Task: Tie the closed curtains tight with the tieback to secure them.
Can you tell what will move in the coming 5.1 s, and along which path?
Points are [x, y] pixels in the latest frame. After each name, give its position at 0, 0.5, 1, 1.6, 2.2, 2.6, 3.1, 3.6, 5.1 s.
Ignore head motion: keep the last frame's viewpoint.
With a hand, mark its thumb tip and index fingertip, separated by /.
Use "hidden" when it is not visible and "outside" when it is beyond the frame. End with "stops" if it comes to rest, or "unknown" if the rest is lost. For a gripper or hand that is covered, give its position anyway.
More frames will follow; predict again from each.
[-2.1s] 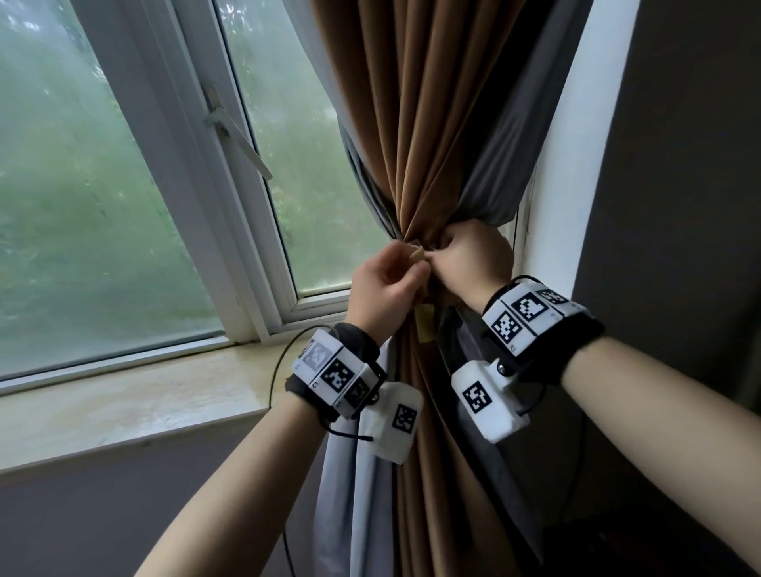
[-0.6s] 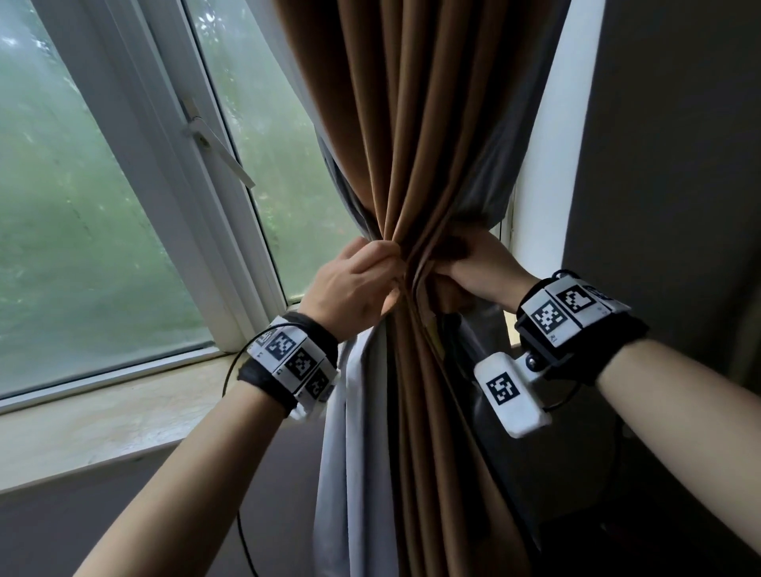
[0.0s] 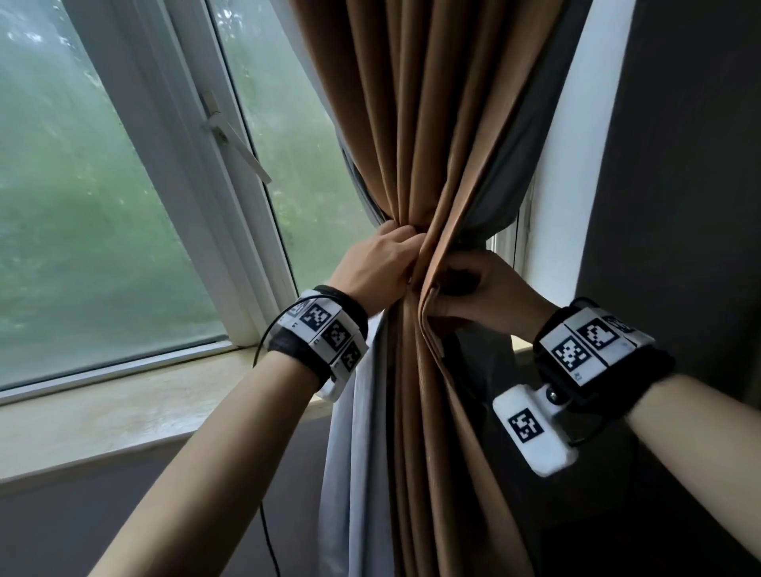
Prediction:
gathered brown and grey curtain: [428, 190] [418, 195] [428, 185] [430, 182] [427, 196] [430, 197] [433, 189] [434, 185] [458, 190]
brown fabric tieback: [435, 312] [414, 272] [436, 266] [429, 255] [408, 259] [413, 261] [417, 264] [422, 258] [449, 259]
left hand: [418, 268]/[421, 265] [385, 278]/[385, 278] [424, 268]/[429, 263] [421, 247]/[400, 230] [407, 288]/[401, 284] [421, 293]/[425, 292] [426, 302]/[425, 313] [448, 291]/[413, 243] [475, 285]/[440, 252]
right hand: [415, 306]/[416, 281] [400, 257]/[410, 252] [417, 263]/[426, 265] [415, 241]/[433, 251] [418, 233]/[430, 248] [421, 233]/[438, 256] [425, 235]/[438, 249] [429, 236]/[439, 247] [461, 244]/[500, 199]

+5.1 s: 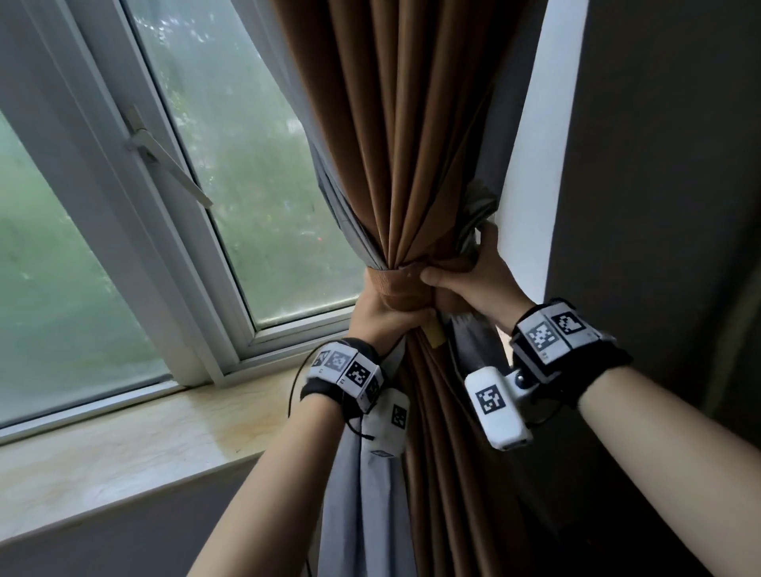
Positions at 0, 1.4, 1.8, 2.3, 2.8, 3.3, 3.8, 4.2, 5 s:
gathered brown and grey curtain: [416, 214] [421, 208] [428, 204] [422, 221] [435, 225] [448, 224] [442, 232] [427, 236] [435, 231]
brown fabric tieback: [410, 289] [446, 335] [447, 342] [437, 334] [437, 334] [437, 334] [437, 334] [424, 339] [423, 330]
left hand: [440, 316]/[402, 278] [444, 298]/[379, 254] [423, 315]/[366, 261] [424, 462]/[357, 358] [452, 414]/[441, 387] [447, 397]/[424, 363] [388, 408]/[376, 302] [454, 373]/[387, 282] [445, 336]/[406, 316]
right hand: [422, 273]/[462, 222] [478, 251]/[467, 258] [521, 197]/[540, 189] [500, 291]/[521, 271] [480, 344]/[458, 361] [499, 326]/[482, 341] [513, 283]/[522, 277] [458, 315]/[456, 306] [438, 317]/[446, 307]

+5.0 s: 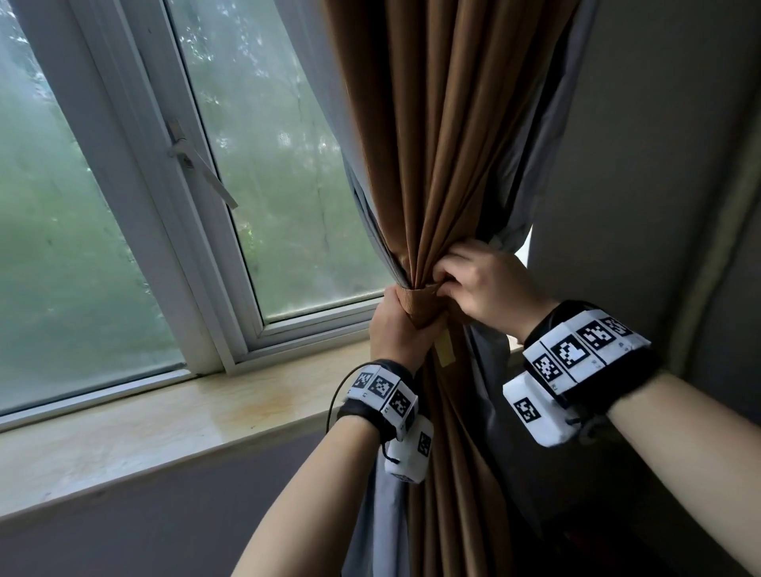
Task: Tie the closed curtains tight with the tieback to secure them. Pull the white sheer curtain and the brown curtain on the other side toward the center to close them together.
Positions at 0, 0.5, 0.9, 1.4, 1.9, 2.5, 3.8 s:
gathered brown and grey curtain: [440, 226] [425, 222] [431, 222] [436, 220] [437, 199] [437, 199] hidden
brown fabric tieback: [428, 306] [421, 306] [421, 302] [423, 317] [480, 297] hidden hidden
left hand: [443, 315]/[411, 300] [437, 333]/[409, 293] [418, 317]/[406, 293] [442, 359]/[387, 287] [293, 271]/[300, 253] outside unknown
right hand: [440, 295]/[446, 288] [423, 282]/[424, 275] [428, 281]/[432, 279] [432, 294]/[426, 293] [342, 270]/[341, 280] outside unknown

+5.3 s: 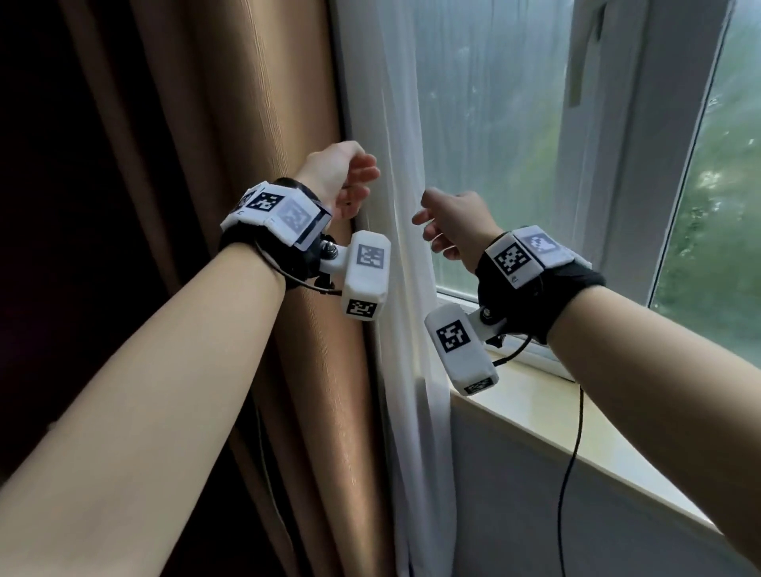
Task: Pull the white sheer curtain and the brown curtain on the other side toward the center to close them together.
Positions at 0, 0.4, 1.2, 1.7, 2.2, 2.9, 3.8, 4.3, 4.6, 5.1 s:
loose brown curtain: [268, 167] [268, 167] [285, 255] [274, 248] [278, 230] [265, 245] [267, 269] [257, 254] [244, 254] [258, 257]
white sheer curtain: [402, 274] [402, 274] [402, 274] [402, 274] [402, 274] [387, 273] [382, 259] stops
left hand: [362, 153]/[373, 161] [344, 148]/[345, 160] [324, 192]/[280, 158] [298, 227]/[290, 226] [283, 236]/[280, 224] [283, 258]/[277, 251] [325, 263]/[305, 239] [319, 259]/[300, 268] [306, 258]/[290, 265] [326, 258]/[315, 256]
right hand: [423, 206]/[414, 224] [363, 234]/[357, 239] [358, 294]/[334, 282] [334, 326]/[322, 320] [378, 274]/[436, 259] [401, 280]/[407, 275] [317, 342]/[322, 351] [370, 305]/[367, 284] [344, 284]/[363, 270] [347, 307]/[346, 313]

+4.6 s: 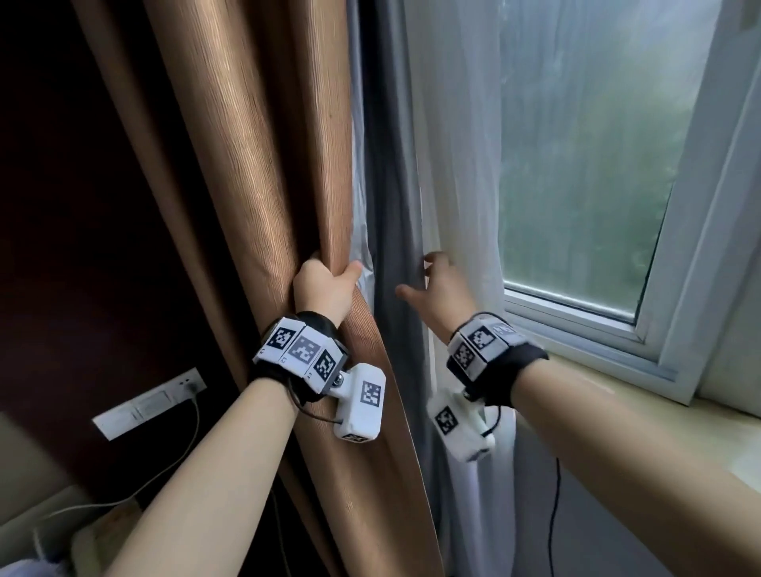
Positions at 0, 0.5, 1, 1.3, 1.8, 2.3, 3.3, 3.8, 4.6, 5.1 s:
loose brown curtain: [279, 250] [296, 255] [282, 253] [285, 247] [292, 247] [252, 246] [251, 243] [236, 238] [236, 248] [255, 248]
white sheer curtain: [464, 256] [464, 256] [464, 256] [444, 276] [421, 264] [386, 272] [371, 266] [358, 274] [356, 271] [377, 262]
left hand: [356, 256]/[335, 264] [381, 257]/[365, 253] [377, 268]/[358, 281] [382, 268]/[358, 273] [413, 267]/[364, 264] [349, 263]/[321, 270] [358, 263]/[315, 244] [339, 267]/[301, 251] [329, 261]/[309, 248] [344, 248]/[320, 241]
right hand: [400, 286]/[421, 267] [406, 316]/[406, 325] [464, 287]/[470, 259] [460, 277]/[465, 282] [378, 334]/[371, 322] [422, 293]/[429, 272] [330, 325]/[315, 300] [342, 364]/[299, 318] [390, 259]/[412, 250] [391, 270]/[392, 281]

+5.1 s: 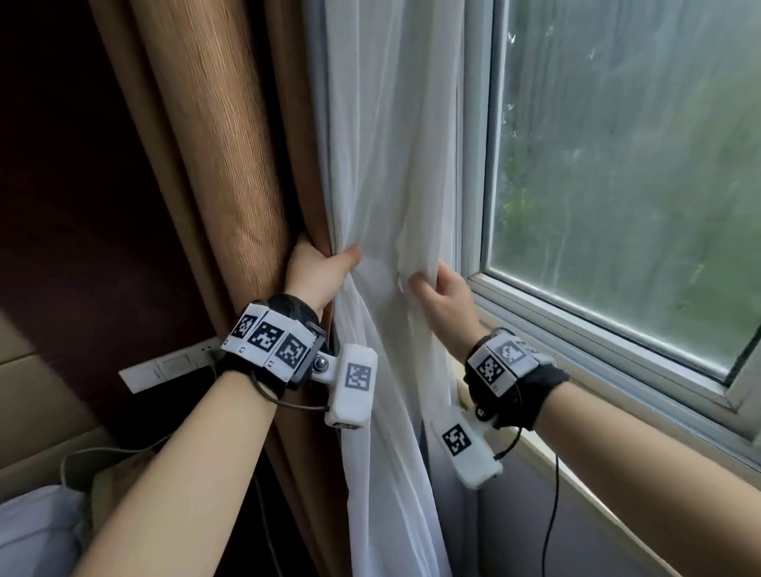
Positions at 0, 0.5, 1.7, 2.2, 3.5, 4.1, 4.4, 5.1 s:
loose brown curtain: [252, 232] [270, 218] [240, 213] [237, 213] [183, 209] [196, 207] [220, 206] [198, 206]
white sheer curtain: [390, 268] [399, 258] [373, 257] [356, 259] [329, 252] stops
left hand: [357, 242]/[333, 231] [388, 257]/[333, 227] [328, 238]/[311, 222] [352, 235]/[317, 213] [275, 229]/[239, 208] [292, 221]/[258, 208] [337, 246]/[274, 209] [287, 233]/[261, 211]
right hand: [411, 276]/[411, 289] [372, 333]/[334, 311] [405, 277]/[398, 274] [340, 305]/[315, 279] [372, 256]/[372, 259] [304, 300]/[294, 276] [291, 322]/[273, 278] [354, 226]/[388, 209]

